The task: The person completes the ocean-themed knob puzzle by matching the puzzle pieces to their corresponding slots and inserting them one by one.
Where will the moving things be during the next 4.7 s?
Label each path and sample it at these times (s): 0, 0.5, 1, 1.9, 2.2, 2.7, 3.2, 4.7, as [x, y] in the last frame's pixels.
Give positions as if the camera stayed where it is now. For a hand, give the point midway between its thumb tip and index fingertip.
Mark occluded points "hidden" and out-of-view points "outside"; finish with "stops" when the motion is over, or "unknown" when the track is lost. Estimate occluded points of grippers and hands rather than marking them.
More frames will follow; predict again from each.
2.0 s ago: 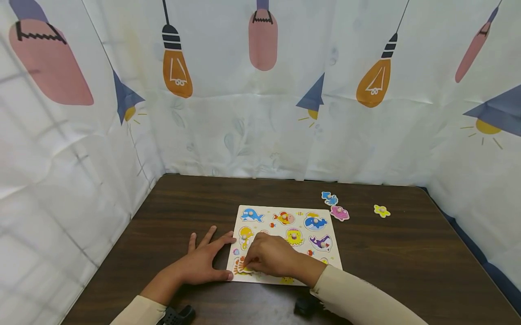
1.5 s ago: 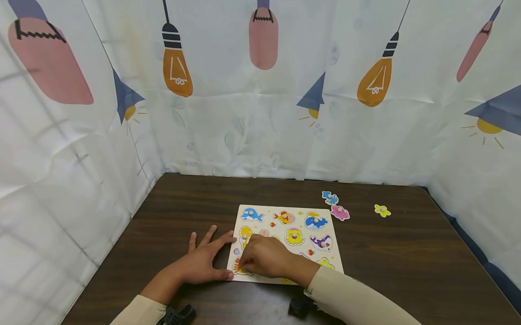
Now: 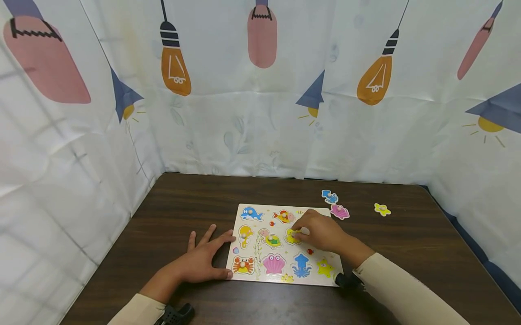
pink shell puzzle piece: [339, 212] [340, 212] [340, 212] [339, 214] [338, 215] [331, 224] [318, 237] [286, 262]
right hand: [286, 239] [312, 222] [327, 214] [334, 215] [333, 217] [323, 227] [309, 241] [277, 265]

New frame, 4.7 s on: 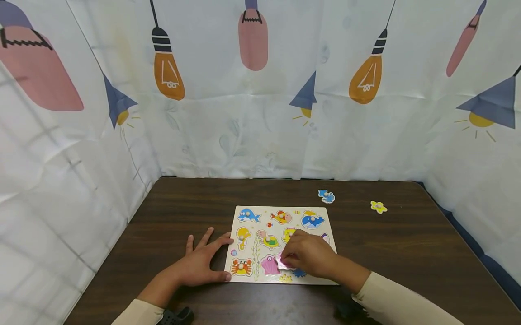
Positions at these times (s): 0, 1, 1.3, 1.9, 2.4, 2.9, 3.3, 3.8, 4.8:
pink shell puzzle piece: [284, 262] [269, 265] stops
blue squid puzzle piece: [326, 196] [326, 196] [326, 196] [326, 196] [326, 196] [326, 196] [325, 196] [330, 203] [337, 216]
right hand: [275, 266] [259, 271] [263, 266] [296, 239] [314, 221] [320, 206] [321, 200] [324, 203] [330, 219]

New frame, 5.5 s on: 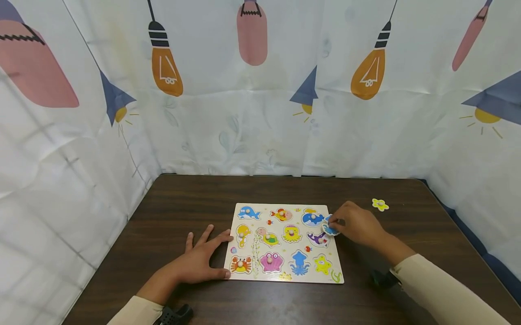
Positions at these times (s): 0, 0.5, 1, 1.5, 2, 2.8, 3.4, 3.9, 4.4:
blue squid puzzle piece: [331, 226] [325, 235] [315, 244] [307, 252] [302, 259] [298, 264] stops
right hand: [324, 229] [316, 237] [307, 246] [299, 254] [294, 263] [290, 268] [314, 248] [335, 230] [350, 219]

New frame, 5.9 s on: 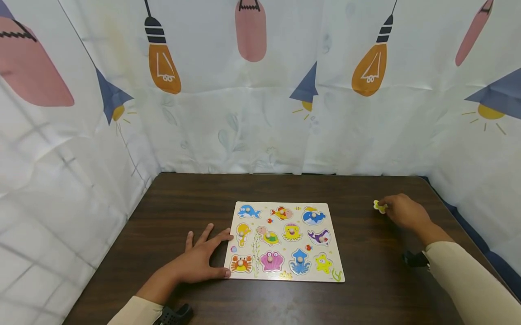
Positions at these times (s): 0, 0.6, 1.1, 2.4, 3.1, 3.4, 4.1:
yellow starfish puzzle piece: [380, 207] [373, 216] [360, 229] [336, 252] [325, 261] stops
right hand: [378, 211] [369, 221] [356, 234] [332, 257] [320, 267] [317, 269] [317, 270]

